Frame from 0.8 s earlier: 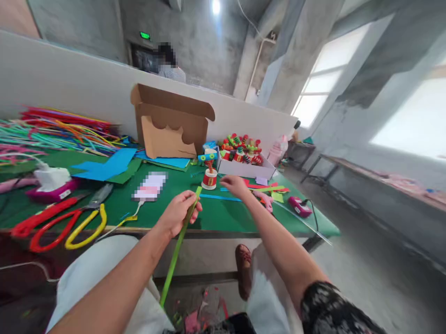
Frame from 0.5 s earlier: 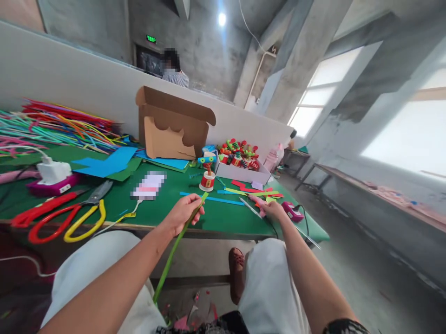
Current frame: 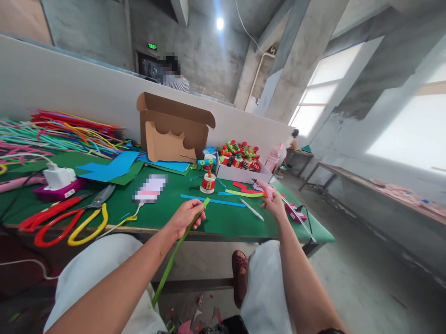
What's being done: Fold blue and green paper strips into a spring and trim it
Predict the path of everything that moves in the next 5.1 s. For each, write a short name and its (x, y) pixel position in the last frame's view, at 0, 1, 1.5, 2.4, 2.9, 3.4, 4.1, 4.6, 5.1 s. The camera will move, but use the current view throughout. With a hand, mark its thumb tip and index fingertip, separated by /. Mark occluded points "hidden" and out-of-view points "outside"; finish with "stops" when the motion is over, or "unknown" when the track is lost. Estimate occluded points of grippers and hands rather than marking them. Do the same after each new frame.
green paper strip: (177, 247) (180, 248) (178, 251) (178, 251) (177, 251) (177, 251) (191, 251) (185, 249) (185, 246)
pink hot glue gun: (266, 189) (237, 201) (236, 202) (232, 204) (233, 204) (232, 205) (238, 195) (261, 192) (257, 200)
right hand: (263, 199)/(262, 197) (233, 206)/(234, 209) unknown

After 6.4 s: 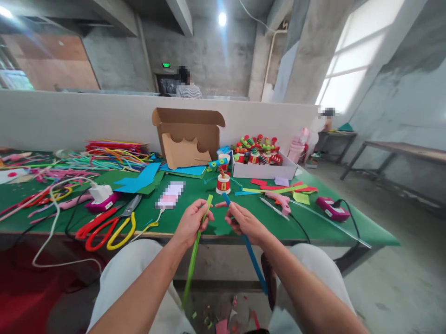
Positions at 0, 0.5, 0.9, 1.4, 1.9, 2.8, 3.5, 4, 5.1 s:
green paper strip: (195, 250) (196, 257) (201, 259) (205, 259) (204, 259) (207, 259) (211, 262) (204, 259) (207, 263)
blue paper strip: (249, 249) (263, 258) (250, 266) (251, 260) (248, 259) (249, 258) (250, 260) (257, 263) (252, 263)
left hand: (213, 202)/(211, 208) (219, 210)/(214, 215) (223, 215)/(218, 216) (224, 216)/(223, 214) (224, 217)/(222, 213) (226, 219)/(224, 215) (225, 219)/(224, 214) (227, 219)/(221, 218) (225, 218)/(221, 219)
right hand: (226, 204)/(216, 211) (224, 212)/(223, 221) (224, 214)/(226, 220) (225, 212)/(228, 219) (224, 212)/(227, 218) (224, 212)/(228, 219) (225, 212)/(228, 219) (221, 215)/(224, 217) (220, 217)/(225, 219)

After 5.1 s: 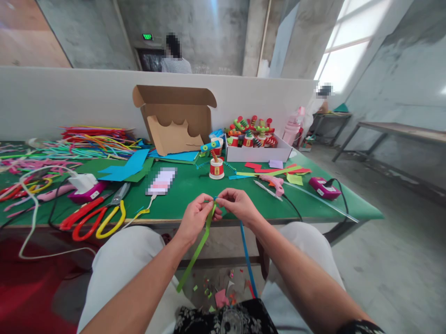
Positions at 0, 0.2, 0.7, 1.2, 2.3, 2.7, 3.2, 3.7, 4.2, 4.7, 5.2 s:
green paper strip: (201, 244) (201, 244) (195, 244) (201, 246) (215, 234) (221, 238) (216, 249) (205, 254) (209, 254) (211, 233) (175, 192)
blue paper strip: (245, 243) (245, 243) (250, 242) (251, 239) (264, 202) (260, 189) (259, 189) (256, 191) (259, 189) (247, 183) (232, 178)
right hand: (213, 200)/(218, 201) (214, 200)/(218, 202) (216, 202)/(218, 202) (215, 206)/(217, 207) (209, 198)/(211, 201) (216, 193)/(219, 197) (215, 196)/(218, 198) (212, 199)/(215, 201) (211, 198)/(213, 204) (212, 208)/(219, 212) (216, 202)/(220, 209)

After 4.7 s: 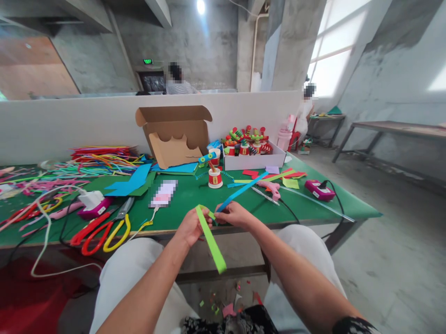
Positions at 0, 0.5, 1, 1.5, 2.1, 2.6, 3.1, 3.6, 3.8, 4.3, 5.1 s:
green paper strip: (210, 240) (175, 203) (150, 207) (163, 203) (161, 200) (164, 200) (154, 206) (158, 206) (178, 205) (169, 220) (172, 228)
blue paper strip: (242, 190) (227, 186) (219, 187) (224, 189) (224, 191) (230, 183) (216, 183) (216, 183) (221, 183) (214, 184) (228, 170)
left hand: (212, 209)/(207, 211) (218, 210)/(212, 214) (215, 205)/(210, 211) (216, 206)/(210, 213) (218, 209)/(210, 216) (220, 212)/(212, 217) (215, 205)/(212, 212) (214, 203)/(210, 216) (216, 212)/(212, 228) (210, 212)/(210, 214) (212, 212)/(216, 213)
right hand: (210, 216)/(217, 219) (213, 210)/(218, 216) (210, 210)/(214, 214) (211, 212)/(216, 216) (212, 210)/(218, 216) (214, 212)/(216, 216) (212, 210)/(215, 212) (213, 207)/(216, 210) (213, 207)/(218, 210) (207, 217)/(212, 218) (213, 212)/(217, 215)

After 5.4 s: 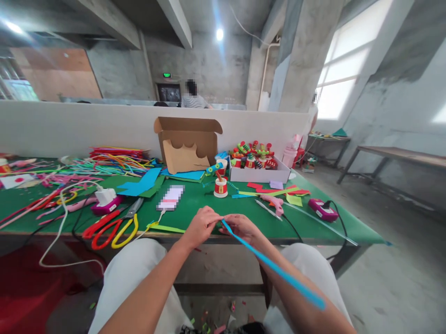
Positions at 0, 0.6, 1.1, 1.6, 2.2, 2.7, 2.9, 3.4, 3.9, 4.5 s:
green paper strip: (180, 231) (213, 192) (211, 196) (215, 191) (226, 173) (266, 170) (260, 182) (256, 190) (241, 177) (225, 199)
blue paper strip: (268, 263) (228, 249) (194, 254) (193, 261) (203, 253) (236, 244) (227, 241) (214, 227) (234, 202) (172, 224)
red and white paper cup toy with blue head: (220, 185) (220, 185) (220, 185) (220, 185) (220, 185) (222, 183) (220, 179) (214, 174) stops
left hand: (218, 219)/(226, 220) (209, 213)/(215, 209) (221, 220)/(219, 226) (217, 215)/(217, 219) (218, 214)/(224, 215) (220, 198)/(226, 194) (219, 194)/(224, 191) (212, 187)/(217, 184) (229, 210)/(229, 201) (223, 215)/(217, 215)
right hand: (221, 217)/(224, 220) (236, 199)/(239, 202) (222, 210)/(225, 213) (219, 215)/(221, 216) (246, 212)/(246, 213) (275, 205)/(274, 207) (272, 206)/(270, 209) (266, 207)/(265, 211) (246, 190)/(247, 194) (221, 215)/(223, 217)

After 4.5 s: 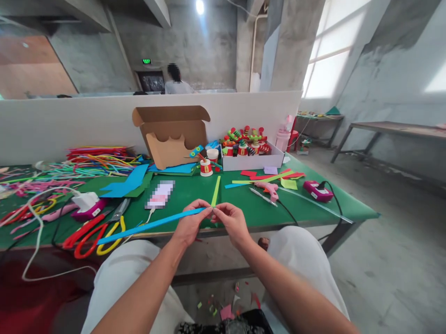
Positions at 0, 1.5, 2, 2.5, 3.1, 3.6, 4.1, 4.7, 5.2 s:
green paper strip: (216, 191) (222, 187) (224, 181) (222, 181) (207, 193) (219, 192) stops
blue paper strip: (159, 223) (150, 235) (157, 222) (156, 230) (160, 242) (160, 231) (154, 222) (152, 229) (151, 236)

